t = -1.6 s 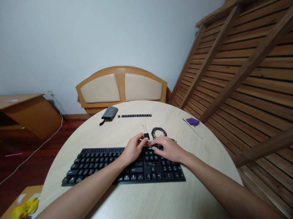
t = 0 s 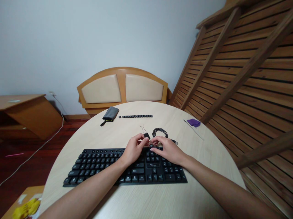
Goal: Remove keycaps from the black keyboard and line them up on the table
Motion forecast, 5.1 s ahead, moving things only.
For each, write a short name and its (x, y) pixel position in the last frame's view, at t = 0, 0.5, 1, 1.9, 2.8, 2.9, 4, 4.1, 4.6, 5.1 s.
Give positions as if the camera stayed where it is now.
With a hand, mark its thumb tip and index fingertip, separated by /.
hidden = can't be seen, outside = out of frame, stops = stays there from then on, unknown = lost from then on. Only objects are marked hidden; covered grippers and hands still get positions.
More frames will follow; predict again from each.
black binder clip: (146, 136) (146, 136) (147, 137) (147, 137) (147, 137) (147, 137) (149, 137) (149, 138) (153, 141) (149, 138)
black keycap: (151, 147) (151, 147) (154, 135) (158, 120) (154, 115) stops
left hand: (149, 138)/(148, 143) (149, 138)/(147, 143) (150, 140)/(147, 144) (149, 139)/(147, 143) (149, 139)/(147, 143) (149, 139)/(147, 144) (151, 139)/(151, 144) (152, 139)/(151, 144) (154, 144)/(153, 149) (152, 140)/(149, 144)
right hand: (152, 149)/(150, 143) (152, 150)/(149, 147) (152, 150)/(149, 147) (158, 122)/(157, 120) (155, 117)/(154, 115) (155, 117)/(154, 115) (159, 146)/(157, 145) (159, 150)/(156, 146) (157, 150)/(156, 149) (155, 148)/(154, 148)

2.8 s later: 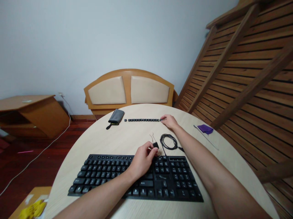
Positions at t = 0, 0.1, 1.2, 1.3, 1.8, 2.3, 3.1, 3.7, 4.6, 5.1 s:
black binder clip: (156, 145) (156, 145) (157, 145) (158, 146) (162, 151) (158, 146) stops
black keycap: hidden hidden (164, 158) (164, 158) (164, 158) (164, 158) (164, 157) (164, 149) (165, 120) (164, 120)
left hand: (158, 148)/(156, 152) (158, 147)/(156, 152) (161, 148)/(160, 153) (161, 149)/(159, 153) (164, 154)/(162, 159) (161, 149)/(158, 153) (160, 146)/(156, 151) (160, 147)/(156, 152) stops
right hand: (162, 122)/(161, 119) (162, 122)/(160, 119) (169, 156)/(167, 155) (170, 161)/(165, 156) (166, 160)/(165, 158) (165, 158)/(162, 157) (164, 160)/(162, 153) (166, 150)/(163, 148) (167, 122)/(165, 120) (165, 121)/(163, 119)

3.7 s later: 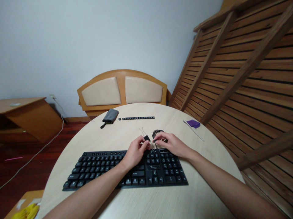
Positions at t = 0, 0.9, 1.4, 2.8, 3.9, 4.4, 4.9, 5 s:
black binder clip: (146, 139) (147, 139) (147, 139) (143, 134) (109, 130) (109, 132) stops
black wired keyboard: (128, 168) (128, 168) (128, 168) (134, 165) (154, 149) (155, 151) stops
black keycap: (154, 141) (158, 118) (156, 117) stops
left hand: (151, 140)/(148, 145) (150, 141)/(148, 146) (150, 141)/(149, 146) (146, 137)/(144, 141) (113, 133)/(112, 134) (112, 137)/(112, 136) stops
right hand: (156, 142)/(154, 141) (159, 119)/(157, 117) (158, 118)/(156, 117) (162, 149)/(160, 149) (163, 144)/(160, 137) (164, 145)/(164, 139) stops

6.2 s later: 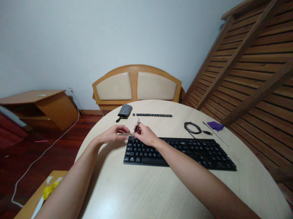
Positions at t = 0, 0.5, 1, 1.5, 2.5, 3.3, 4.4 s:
black binder clip: (136, 128) (136, 128) (134, 128) (133, 130) (131, 130) (141, 122) (143, 121)
black keycap: (130, 141) (130, 141) (130, 141) (130, 141) (130, 141) (137, 131) (138, 130)
left hand: (129, 138)/(130, 133) (130, 142)/(130, 137) (128, 144)/(129, 140) (128, 144)/(130, 140) (129, 143)/(129, 142) (137, 133)/(137, 132) (137, 132)/(139, 128)
right hand: (134, 133)/(133, 130) (133, 130)/(133, 131) (131, 131)/(132, 133) (129, 133)/(131, 135) (130, 133)/(132, 137) (139, 122)/(137, 126) (140, 122)/(137, 125)

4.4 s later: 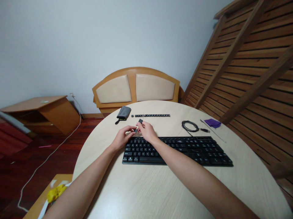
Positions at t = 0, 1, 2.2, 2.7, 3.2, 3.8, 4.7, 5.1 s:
black binder clip: (141, 122) (142, 121) (141, 122) (140, 123) (140, 124) (135, 127) (133, 130) (131, 131)
black keycap: (136, 131) (131, 121) (132, 117) stops
left hand: (135, 133)/(137, 128) (130, 123)/(130, 120) (132, 119)/(133, 117) (131, 119)/(132, 116) (133, 126)/(133, 123) (130, 131)/(129, 134) (130, 141)/(130, 137) (130, 142)/(130, 137)
right hand: (138, 123)/(135, 126) (140, 122)/(137, 127) (138, 124)/(136, 128) (138, 124)/(136, 129) (137, 124)/(137, 127) (131, 129)/(131, 132) (130, 132)/(131, 136) (129, 134)/(132, 138)

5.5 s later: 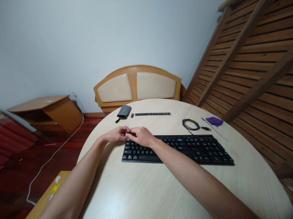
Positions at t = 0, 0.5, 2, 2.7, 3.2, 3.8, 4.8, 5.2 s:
black binder clip: (129, 132) (130, 129) (134, 124) (137, 121) (140, 121) stops
black keycap: hidden hidden (133, 135) (134, 132) (136, 130) stops
left hand: (130, 140)/(131, 136) (129, 140)/(128, 138) (133, 137)/(131, 137) (134, 133)/(134, 133) (135, 131)/(136, 131) (135, 129)/(135, 127) (135, 130)/(137, 128) (135, 130)/(137, 128)
right hand: (127, 135)/(130, 138) (128, 132)/(131, 137) (132, 126)/(132, 132) (135, 122)/(134, 128) (137, 122)/(136, 126) stops

